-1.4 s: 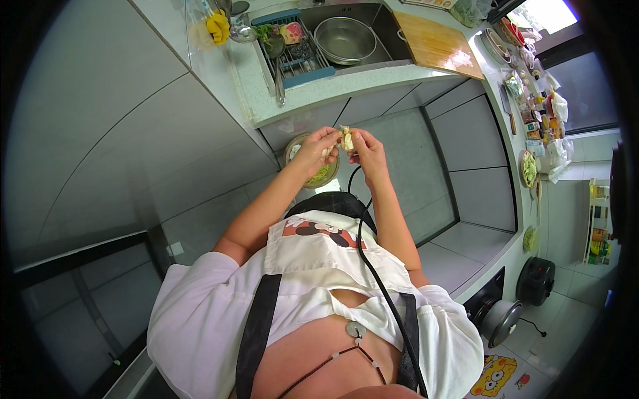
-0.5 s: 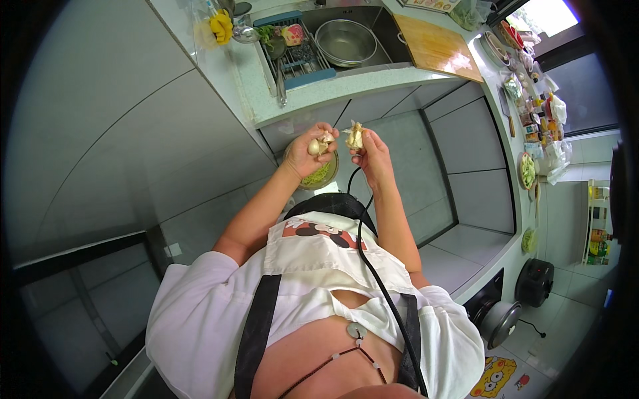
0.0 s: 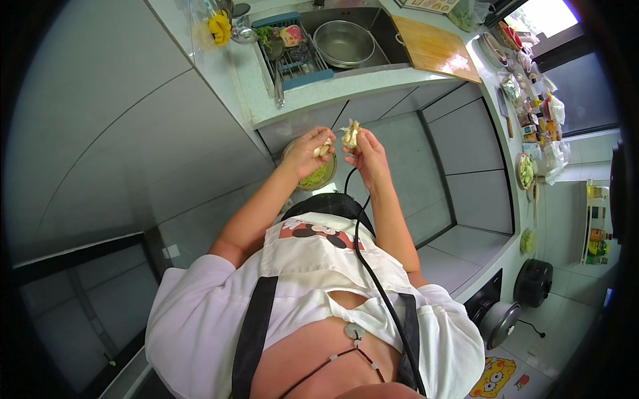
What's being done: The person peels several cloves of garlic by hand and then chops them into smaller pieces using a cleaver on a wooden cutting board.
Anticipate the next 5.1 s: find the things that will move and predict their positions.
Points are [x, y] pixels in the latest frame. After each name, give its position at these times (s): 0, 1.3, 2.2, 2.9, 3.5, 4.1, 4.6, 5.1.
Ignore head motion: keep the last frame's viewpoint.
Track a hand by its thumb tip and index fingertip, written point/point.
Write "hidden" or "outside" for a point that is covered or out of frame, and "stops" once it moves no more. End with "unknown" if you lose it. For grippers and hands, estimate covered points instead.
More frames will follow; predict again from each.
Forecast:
handful of garlic cloves: [321, 149] hidden hidden [321, 140] [320, 145] hidden hidden [321, 132]
left hand: [326, 131]/[328, 132] [337, 144]/[343, 134] [336, 135]/[339, 129] [320, 123]/[329, 123] [317, 120]/[326, 132] [343, 146]/[347, 135] [342, 142]/[343, 134] [331, 131]/[338, 129]
right hand: [362, 131]/[351, 129] [353, 132]/[349, 140] [350, 133]/[346, 140] [369, 130]/[356, 126] [350, 144]/[356, 129] [348, 147]/[357, 127] [344, 148]/[351, 126] [348, 140]/[353, 123]

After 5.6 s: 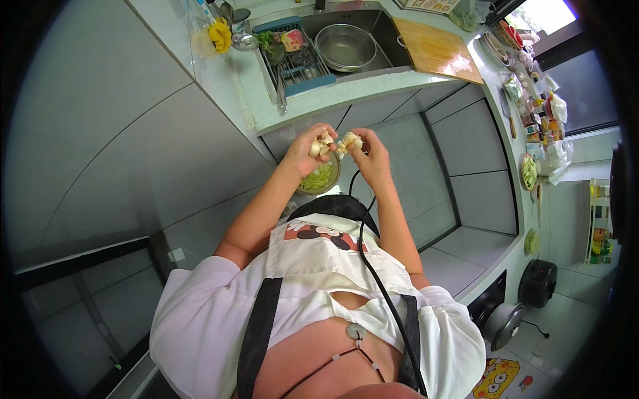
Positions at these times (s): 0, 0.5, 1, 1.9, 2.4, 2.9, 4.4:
left hand: [323, 127]/[330, 129] [333, 135]/[331, 136] [331, 136]/[329, 135] [329, 140]/[329, 138] stops
right hand: [352, 145]/[354, 131] [348, 145]/[353, 134] [347, 144]/[351, 133] [352, 140]/[353, 128] [356, 141]/[356, 129] [356, 132]/[352, 129] [357, 132]/[354, 130]

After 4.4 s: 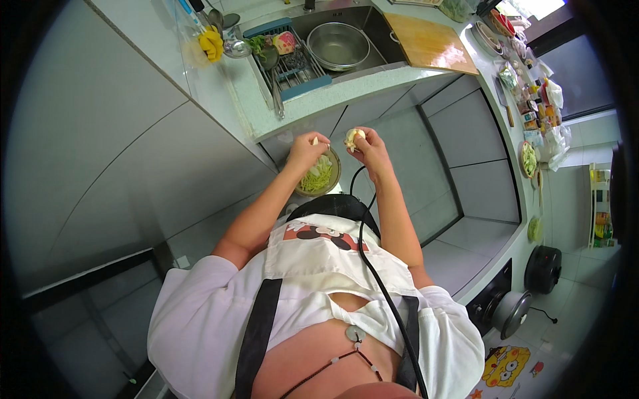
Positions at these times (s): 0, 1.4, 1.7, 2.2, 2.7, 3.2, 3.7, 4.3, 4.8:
garlic bulb: [353, 139] [437, 147] [466, 141] [482, 115] [482, 78] [476, 62] [475, 64] [452, 76] [415, 128]
handful of garlic cloves: [315, 142] [389, 149] [426, 141] [444, 88] [447, 59] [444, 53] [450, 57] stops
left hand: [327, 146]/[328, 144] [386, 131]/[388, 137] [423, 123]/[424, 130] [449, 89]/[446, 94] [452, 69]/[448, 66] [445, 62]/[444, 56] [446, 66]/[443, 49] [425, 74]/[424, 67] [410, 129]/[407, 118]
right hand: [357, 133]/[353, 131] [443, 145]/[435, 141] [470, 142]/[465, 136] [486, 116]/[480, 112] [486, 78]/[481, 76] [478, 60]/[473, 60] [477, 63]/[472, 60] [456, 76]/[450, 71] [418, 125]/[412, 117]

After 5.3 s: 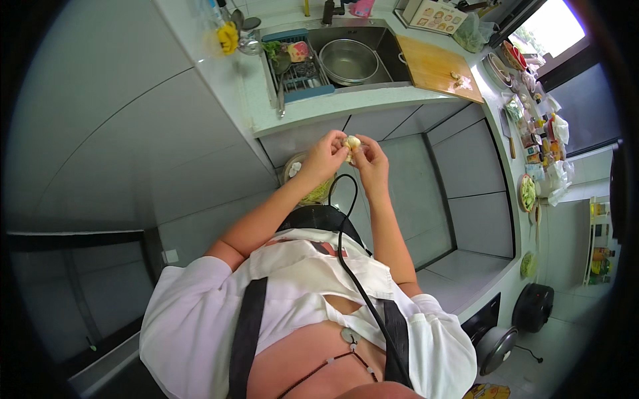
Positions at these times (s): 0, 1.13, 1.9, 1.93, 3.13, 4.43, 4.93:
garlic bulb: [351, 146] [322, 131] [326, 127] [325, 128] [337, 140] [339, 144] [338, 145]
left hand: [346, 149]/[345, 138] [313, 131]/[313, 128] [323, 126]/[320, 122] [322, 126]/[320, 122] [333, 137]/[330, 138] [332, 141]/[330, 141] [326, 137]/[326, 139]
right hand: [354, 149]/[355, 139] [322, 136]/[326, 128] [325, 133]/[331, 123] [325, 133]/[330, 123] [337, 139]/[339, 138] [331, 146]/[340, 141] [331, 148]/[337, 142]

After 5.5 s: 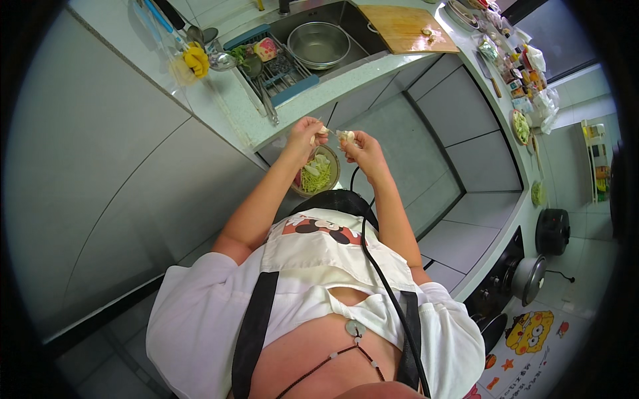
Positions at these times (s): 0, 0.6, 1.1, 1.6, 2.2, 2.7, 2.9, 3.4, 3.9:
garlic bulb: [346, 138] [344, 139] [340, 135] hidden hidden [332, 132] [328, 127] [312, 121] [307, 132]
left hand: [320, 123]/[321, 122] [340, 140]/[342, 133] [339, 131]/[336, 127] [341, 127]/[334, 129] [338, 126]/[335, 128] [325, 120]/[336, 127] [319, 115]/[334, 121] [303, 114]/[314, 115] [298, 126]/[308, 128]
right hand: [342, 142]/[343, 140] [337, 144]/[347, 135] [348, 130]/[348, 130] [347, 126]/[350, 130] [348, 124]/[349, 124] [350, 123]/[347, 123] [350, 125]/[346, 124] [337, 144]/[344, 137] [339, 147]/[342, 145]

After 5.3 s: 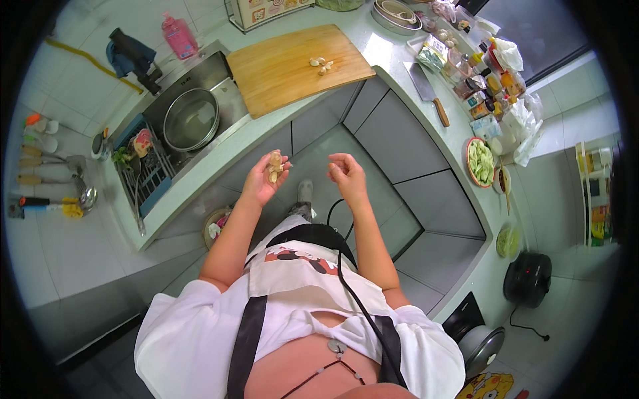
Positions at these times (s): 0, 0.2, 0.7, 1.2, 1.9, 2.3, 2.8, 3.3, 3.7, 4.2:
garlic bulb: [275, 163] [299, 130] [316, 76] [314, 68] [342, 70] [350, 68] stops
cleaver with wooden handle: [423, 88] [423, 88] [423, 88] [423, 88] [423, 88] [423, 88] [419, 91] [414, 90] [405, 62] [374, 69]
left hand: [270, 154]/[278, 151] [299, 120]/[303, 118] [319, 77]/[321, 79] [317, 75]/[318, 73] [341, 79]/[340, 72] [345, 76]/[344, 63] [333, 79]/[333, 71] [346, 79]/[347, 70] [351, 80]/[347, 69] [327, 81]/[328, 70]
right hand: [332, 164]/[332, 160] [356, 137]/[355, 133] [337, 88]/[335, 83] [343, 77]/[342, 73] [354, 76]/[351, 74] [381, 81]/[377, 79] [432, 118]/[438, 107] [425, 116]/[425, 115] [406, 89]/[410, 78] [383, 99]/[387, 86]

